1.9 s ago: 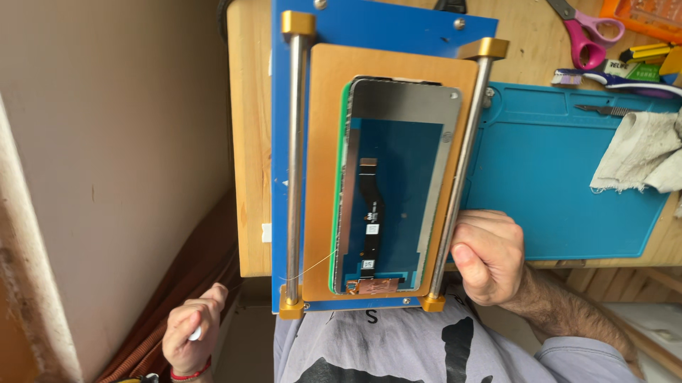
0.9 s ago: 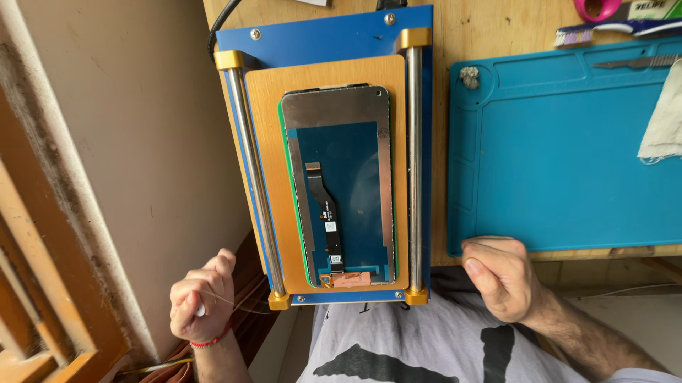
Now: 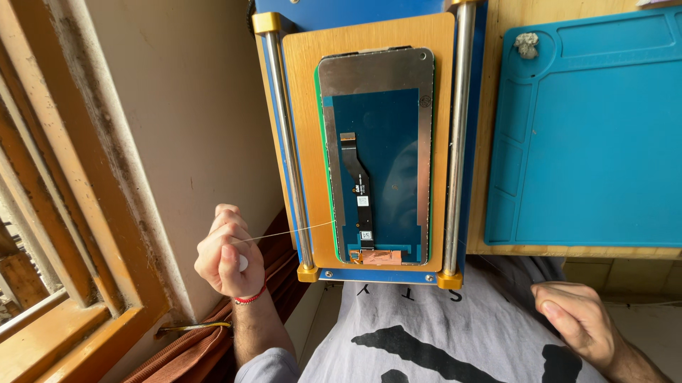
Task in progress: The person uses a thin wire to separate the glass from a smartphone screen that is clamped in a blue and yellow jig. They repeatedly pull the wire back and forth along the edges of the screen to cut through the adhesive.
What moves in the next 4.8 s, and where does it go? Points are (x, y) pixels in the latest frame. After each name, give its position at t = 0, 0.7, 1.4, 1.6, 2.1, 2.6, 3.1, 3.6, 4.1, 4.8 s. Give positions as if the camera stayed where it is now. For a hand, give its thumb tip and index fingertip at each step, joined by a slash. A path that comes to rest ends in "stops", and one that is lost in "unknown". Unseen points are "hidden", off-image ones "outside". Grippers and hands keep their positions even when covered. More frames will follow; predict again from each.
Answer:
thin gold cutting wire: (293, 231) (309, 233) (329, 227) (332, 225) (358, 227) (366, 234) (375, 234) (380, 238) (384, 237) (372, 243)
small white wire spool: (242, 262) (256, 243) hidden hidden hidden hidden (272, 305) (260, 321) stops
left hand: (229, 247)/(245, 262) (284, 232)/(274, 237) (280, 238)/(290, 235) (271, 231)/(272, 250) (287, 238)/(273, 256) (271, 262)/(268, 281) (269, 286)/(268, 307) (260, 306)/(264, 324) (264, 313)/(265, 330) (261, 309)/(266, 330)
right hand: (545, 301)/(558, 325) (558, 326)/(574, 350) (579, 322)/(592, 343) (576, 313)/(591, 334) (584, 293)/(596, 319) (585, 280)/(595, 308) (588, 237)/(592, 268) (583, 206)/(586, 239) (542, 210)/(552, 237) (475, 219)/(500, 235)

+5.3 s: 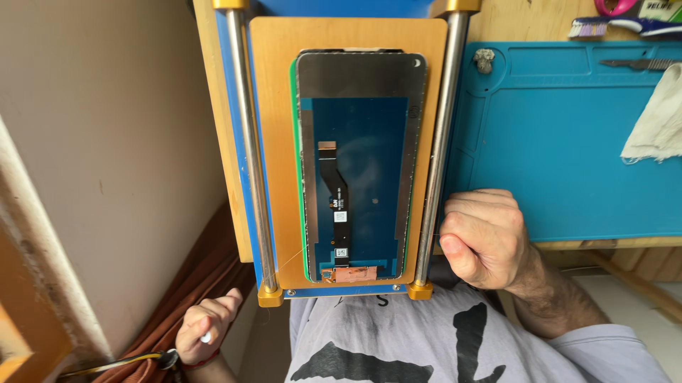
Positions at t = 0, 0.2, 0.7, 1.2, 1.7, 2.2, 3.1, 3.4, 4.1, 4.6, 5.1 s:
thin gold cutting wire: (288, 262) (279, 262) (257, 265) (247, 261) (256, 261) (254, 259) (340, 239) (356, 238) (376, 249) (375, 256) (378, 255)
small white wire spool: (207, 336) (207, 330) (194, 306) (175, 280) (232, 274) hidden hidden hidden (243, 340) (219, 357) (211, 363)
left hand: (210, 319)/(210, 342) (210, 314)/(209, 335) (183, 292)/(196, 311) (155, 264)/(179, 283) (229, 265)/(220, 277) (251, 263)/(234, 271) (249, 273)/(234, 287) (244, 284)/(233, 299) (242, 321)/(232, 336) (219, 341)/(219, 356) (211, 351)/(216, 361)
right hand: (449, 237)/(464, 247) (458, 245)/(470, 255) (481, 271)/(497, 289) (484, 290)/(496, 309) (492, 306)/(504, 326) (491, 311)/(497, 327) (518, 283)/(524, 306) (529, 276)/(524, 297) (528, 236)/(534, 267) (521, 234)/(537, 261) (509, 224)/(535, 253)

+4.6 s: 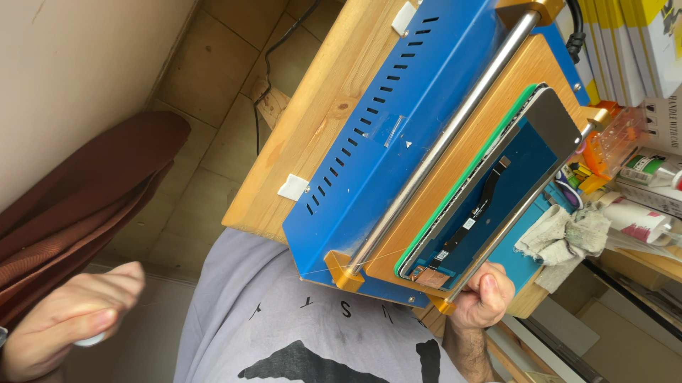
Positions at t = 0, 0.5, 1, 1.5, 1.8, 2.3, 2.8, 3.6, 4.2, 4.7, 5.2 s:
thin gold cutting wire: (373, 260) (375, 259) (334, 253) (230, 301) (239, 311) (256, 248) (261, 235) (270, 234) (304, 241) (322, 245) (346, 252)
small white wire spool: (92, 338) (53, 347) (108, 309) (117, 270) (142, 274) (148, 266) hidden hidden hidden hidden (154, 309)
left hand: (110, 313)/(82, 337) (71, 327)/(55, 346) (125, 285)/(95, 312) (134, 250)/(109, 279) (157, 252)/(130, 279) (161, 241)/(131, 265) (273, 232)/(219, 236) (337, 237)/(273, 234) (292, 245)/(241, 254) (220, 260)/(180, 280) (171, 286)/(137, 307)
right hand: (484, 276)/(475, 299) (479, 266)/(476, 292) (462, 268)/(449, 285) (436, 284)/(419, 294) (424, 303)/(410, 314) (412, 316)/(407, 329) (398, 340)/(396, 353) (394, 331)/(392, 344) (442, 325)/(437, 343) (473, 291)/(470, 309) (488, 269)/(480, 286)

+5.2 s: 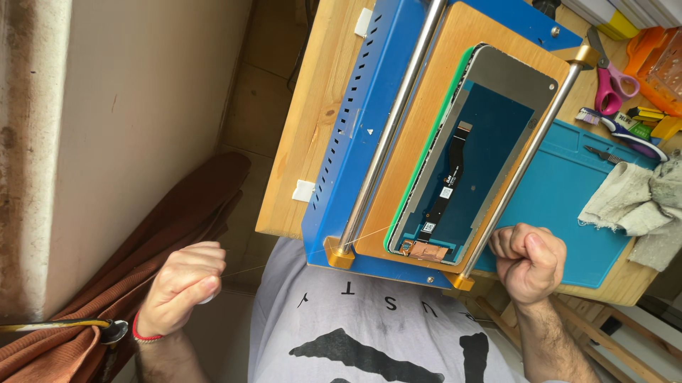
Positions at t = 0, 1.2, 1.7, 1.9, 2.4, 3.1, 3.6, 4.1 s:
thin gold cutting wire: (362, 237) (366, 246) (323, 242) (307, 244) (251, 272) (287, 242) (288, 243) (280, 244)
small white wire spool: (207, 298) (166, 325) (173, 305) (176, 295) (173, 273) (250, 243) (280, 230) hidden
left hand: (214, 278)/(196, 298) (172, 312)/(166, 330) (181, 289)/(172, 311) (185, 279)/(175, 300) (173, 251)/(172, 277) (262, 226)/(238, 249) (299, 230)/(289, 236) (307, 231)/(278, 238)
right hand: (528, 238)/(526, 259) (499, 241)/(493, 263) (476, 255)/(464, 271) (469, 267)/(461, 282) (463, 293)/(455, 312) (449, 309)/(451, 324) stops

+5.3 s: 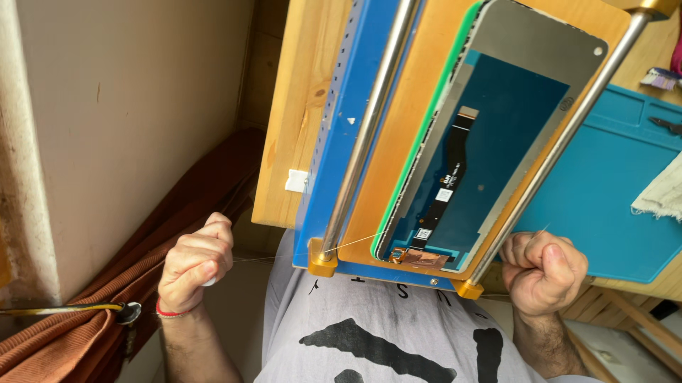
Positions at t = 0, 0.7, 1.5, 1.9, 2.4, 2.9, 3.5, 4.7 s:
thin gold cutting wire: (346, 244) (360, 227) (229, 251) (248, 245) (230, 258) (260, 243) (262, 242) (318, 214)
small white wire spool: (210, 280) (171, 295) (189, 267) (204, 263) (176, 285) (219, 264) (227, 260) (222, 270)
left hand: (213, 263)/(205, 284) (166, 278)/(175, 299) (196, 271)/(179, 275) (222, 266)/(203, 245) (196, 279)/(176, 274) (229, 255)/(222, 251) (226, 255)/(220, 242) (239, 255)/(225, 250)
right hand: (549, 250)/(540, 272) (515, 239)/(502, 260) (512, 217)/(506, 246) (507, 215)/(501, 242) (501, 213)/(500, 238) (500, 214)/(496, 237) (501, 212)/(496, 236) (484, 232)/(472, 248)

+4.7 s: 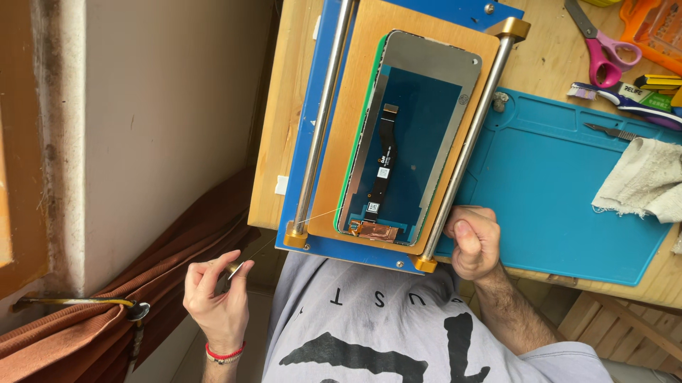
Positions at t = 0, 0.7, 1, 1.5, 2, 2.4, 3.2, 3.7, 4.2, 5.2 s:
thin gold cutting wire: (317, 216) (317, 216) (317, 216) (318, 214) (321, 215) (321, 213) (323, 212) (323, 212) (321, 213) (305, 226)
small white wire spool: (232, 271) (238, 266) (235, 267) (225, 273) (235, 270) (232, 270) (219, 265) (229, 261) (229, 268) hidden
left hand: (248, 259)/(236, 252) (253, 259)/(239, 248) (246, 257)/(235, 256) (241, 260)/(228, 260) (250, 257)/(233, 254) (249, 255)/(232, 257) (234, 246)/(217, 251) (242, 254)/(220, 244) (215, 267)/(240, 259) (225, 199)/(209, 236)
right hand: (461, 223)/(456, 242) (462, 223)/(457, 243) (463, 222)/(458, 242) (465, 221)/(459, 242) (465, 221)/(461, 243) (466, 222)/(462, 242) (469, 223)/(465, 243) (467, 222)/(463, 242) (465, 223)/(460, 242) (470, 257)/(472, 289)

